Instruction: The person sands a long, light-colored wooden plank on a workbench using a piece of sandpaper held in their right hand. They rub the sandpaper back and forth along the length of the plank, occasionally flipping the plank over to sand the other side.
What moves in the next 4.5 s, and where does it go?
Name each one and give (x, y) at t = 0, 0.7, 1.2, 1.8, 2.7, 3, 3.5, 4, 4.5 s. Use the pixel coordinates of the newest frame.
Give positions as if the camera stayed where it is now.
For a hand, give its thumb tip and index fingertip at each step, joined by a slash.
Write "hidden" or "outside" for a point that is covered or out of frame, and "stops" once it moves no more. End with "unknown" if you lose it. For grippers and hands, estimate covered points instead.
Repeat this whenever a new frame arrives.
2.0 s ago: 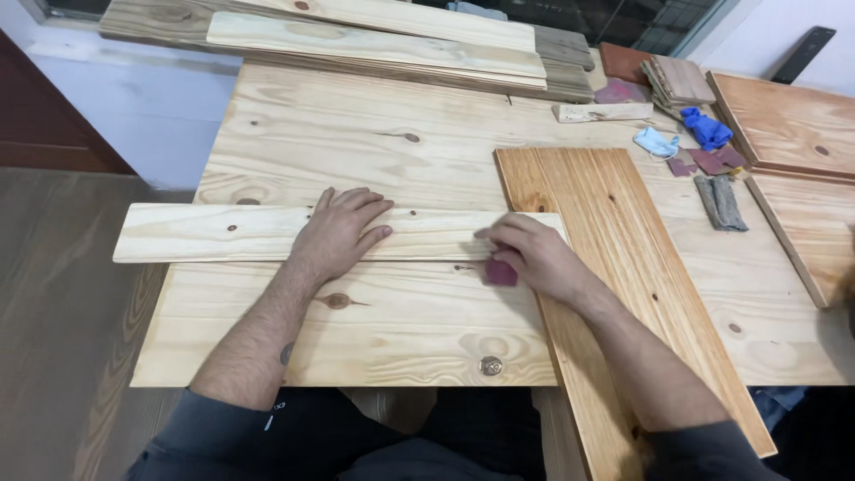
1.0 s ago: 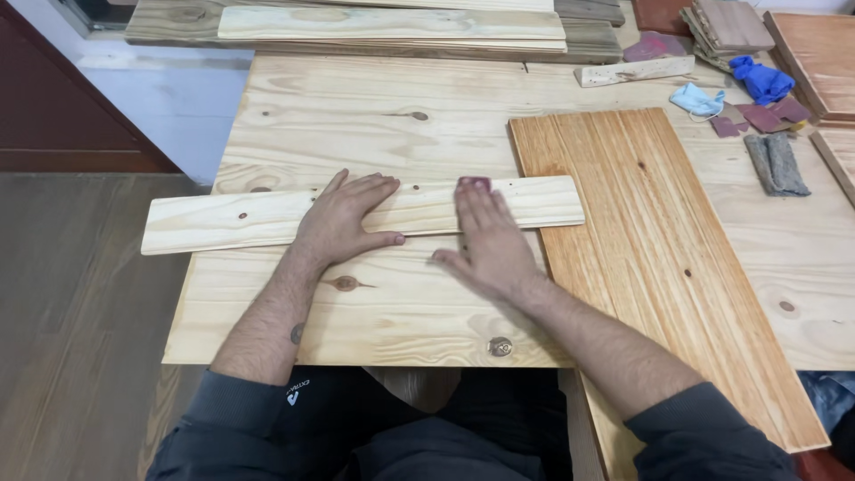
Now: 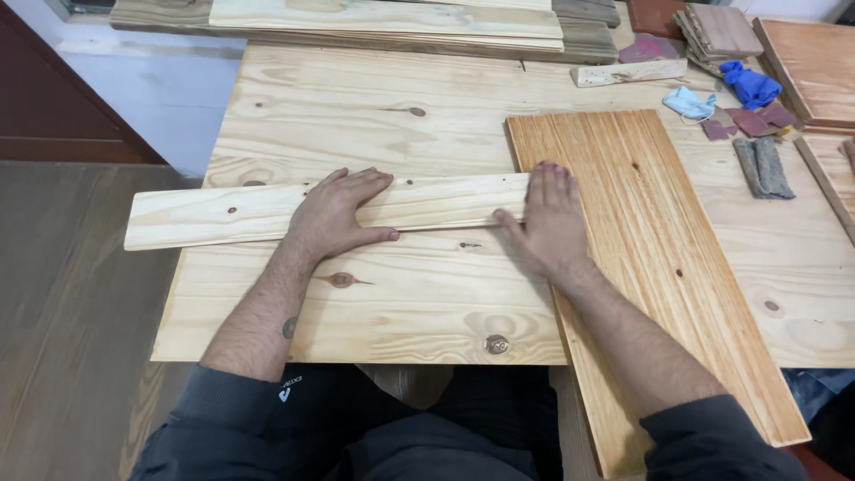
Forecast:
maroon sandpaper piece: (550, 178) (450, 196) (459, 184) (430, 201) (417, 209) (429, 220) (403, 219) (363, 198) (395, 216)
left hand: (399, 236)/(392, 180) (399, 241)/(391, 184) (399, 241)/(392, 183) (399, 244)/(392, 184) (456, 267)/(432, 210) (481, 290)/(448, 221) (458, 271)/(420, 213) (422, 230)/(385, 189) (458, 281)/(422, 215)
right hand: (492, 214)/(536, 172) (408, 273)/(434, 202) (415, 240)/(443, 181) (385, 278)/(410, 208) (468, 196)/(480, 170) (458, 201)/(484, 166) (461, 202)/(482, 170) stops

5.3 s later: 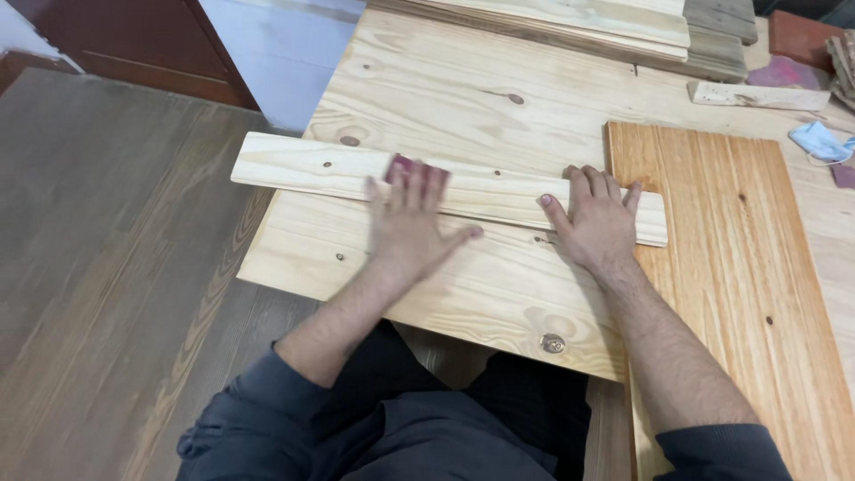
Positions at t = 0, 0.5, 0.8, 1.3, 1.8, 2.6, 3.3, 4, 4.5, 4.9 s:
maroon sandpaper piece: (417, 176) (442, 196) (351, 163) (370, 175) (329, 186) (385, 196) (423, 171) (515, 186) (531, 187) (534, 187)
left hand: (483, 225)/(440, 170) (500, 259)/(466, 197) (415, 183)/(368, 150) (433, 214)/(394, 161) (391, 221)/(348, 172) (427, 259)/(408, 192) (478, 220)/(448, 166) (530, 250)/(536, 196) (480, 213)/(484, 164) (473, 224)/(483, 155)
right hand: (546, 197)/(568, 171) (548, 195)/(570, 170) (547, 195)/(570, 172) (549, 196)/(569, 174) (550, 198)/(570, 176) (547, 197)/(570, 173) (546, 198)/(572, 170) (551, 195)/(574, 166) (503, 224)/(526, 172) (497, 224)/(529, 172)

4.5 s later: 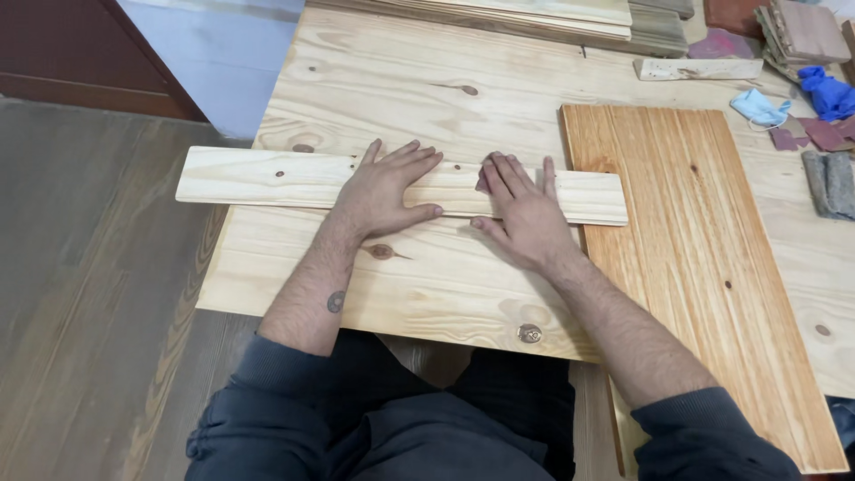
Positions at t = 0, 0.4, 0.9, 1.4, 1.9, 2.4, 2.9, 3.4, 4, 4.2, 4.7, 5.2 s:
maroon sandpaper piece: (492, 179) (494, 178) (467, 197) (494, 182) (507, 179) (502, 176) (509, 175) (491, 203) (554, 177) (511, 206) (548, 185) (605, 192)
right hand: (468, 219)/(484, 163) (461, 219)/(488, 164) (423, 274)/(450, 197) (443, 240)/(479, 179) (466, 226)/(501, 164) (472, 238)/(495, 172) (465, 238)/(492, 175) (456, 283)/(476, 207) (510, 230)/(540, 175) (474, 281)/(495, 209) (506, 241)/(534, 183) (561, 233)/(601, 186)

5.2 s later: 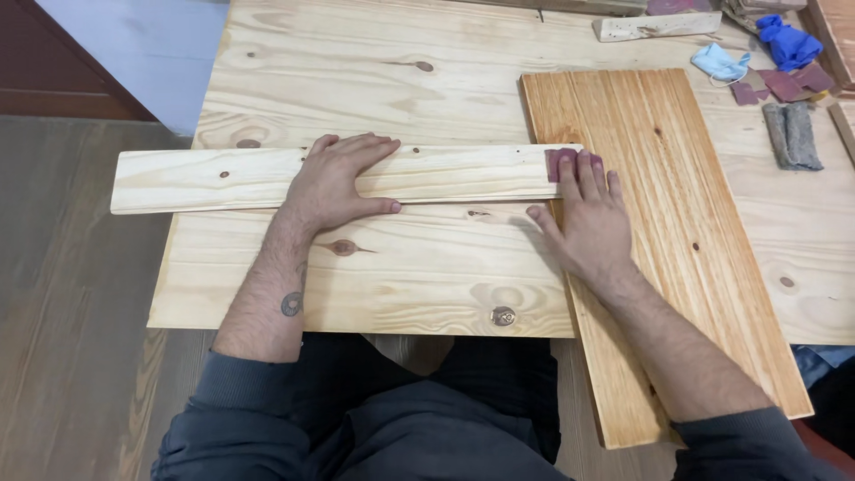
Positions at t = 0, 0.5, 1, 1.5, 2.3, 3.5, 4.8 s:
maroon sandpaper piece: (570, 166) (517, 187) (462, 196) (449, 171) (415, 181) (426, 199) (278, 178)
left hand: (403, 209)/(399, 145) (400, 209)/(396, 146) (403, 210)/(396, 146) (402, 213)/(396, 145) (408, 185)/(408, 136) (486, 250)/(430, 180) (353, 189)/(270, 160)
right hand: (529, 213)/(567, 160) (469, 249)/(501, 186) (431, 275)/(444, 203) (418, 239)/(431, 174) (470, 165)/(483, 113) (484, 168)/(492, 136) (482, 169)/(491, 137)

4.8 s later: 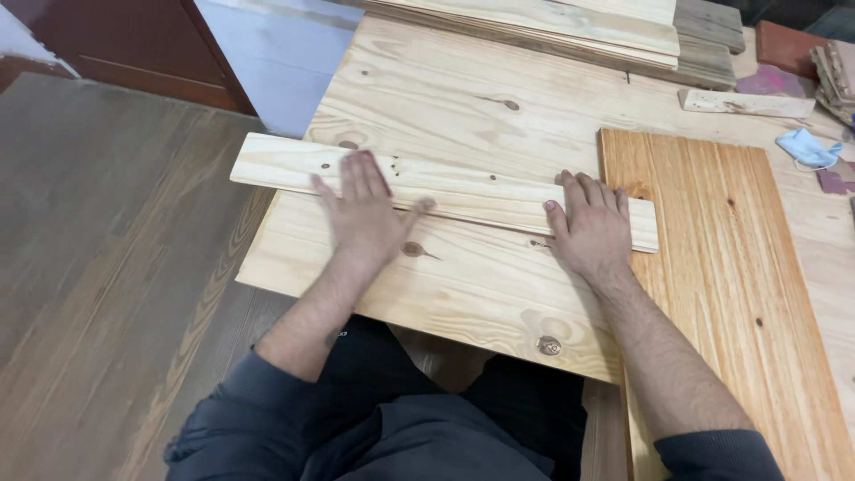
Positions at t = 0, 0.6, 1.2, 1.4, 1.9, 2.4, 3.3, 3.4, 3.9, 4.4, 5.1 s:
long pale pine plank: (441, 191) (443, 189) (444, 192) (448, 191) (448, 192) (449, 192) (440, 189) (441, 189) (441, 189) (425, 168) (422, 170)
maroon sandpaper piece: (371, 175) (408, 191) (310, 156) (359, 184) (339, 182) (350, 198) (520, 218) (497, 187) (494, 187) (574, 233) (598, 249)
left hand: (433, 197)/(367, 159) (461, 227)/(413, 174) (369, 163)/(307, 142) (427, 213)/(362, 166) (404, 206)/(338, 165) (414, 229)/(347, 178) (563, 264)/(530, 201) (540, 215)/(499, 166) (524, 220)/(496, 169) (587, 298)/(588, 221) (614, 305)/(611, 237)
right hand: (550, 203)/(564, 176) (552, 202)/(565, 176) (553, 203)/(567, 180) (552, 203)/(566, 180) (552, 204)/(566, 180) (549, 203)/(566, 181) (549, 204)/(567, 174) (549, 205)/(569, 175) (629, 198)/(622, 171) (607, 267)/(620, 212) (637, 254)/(641, 203)

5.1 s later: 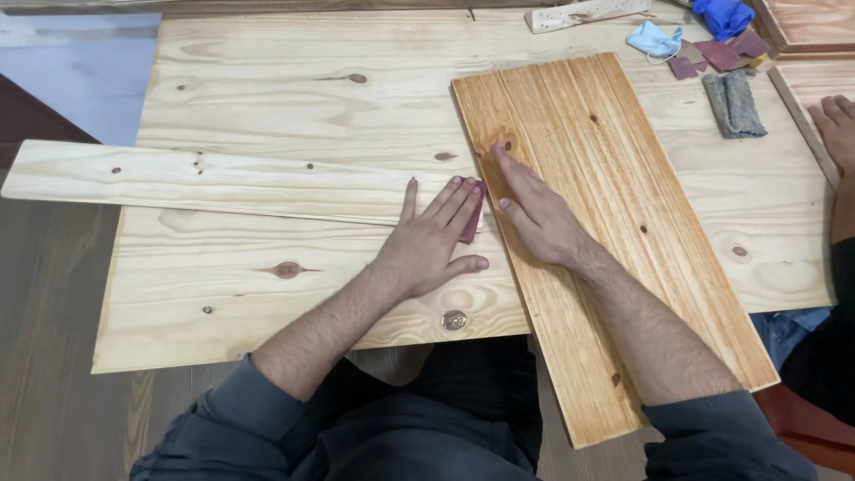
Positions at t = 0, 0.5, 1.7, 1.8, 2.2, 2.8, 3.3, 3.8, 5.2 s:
long pale pine plank: (250, 187) (244, 183) (265, 144) (267, 143) (246, 167) (240, 172) (239, 171) (244, 169) (290, 172)
maroon sandpaper piece: (468, 210) (372, 221) (459, 188) (469, 187) (453, 192) (433, 194) (421, 195) (378, 182) hidden
left hand: (495, 262)/(480, 192) (404, 274)/(382, 204) (487, 257)/(475, 183) (501, 272)/(489, 190) (498, 244)/(456, 158) (482, 236)/(428, 159) (471, 273)/(435, 185) (421, 224)/(366, 151) (408, 174)/(418, 157)
right hand: (505, 203)/(495, 149) (449, 244)/(440, 183) (458, 227)/(463, 216) (465, 222)/(472, 219) (468, 217)/(469, 214) (459, 215)/(451, 207) (455, 216)/(448, 200) (460, 217)/(457, 208) (458, 160)/(457, 161)

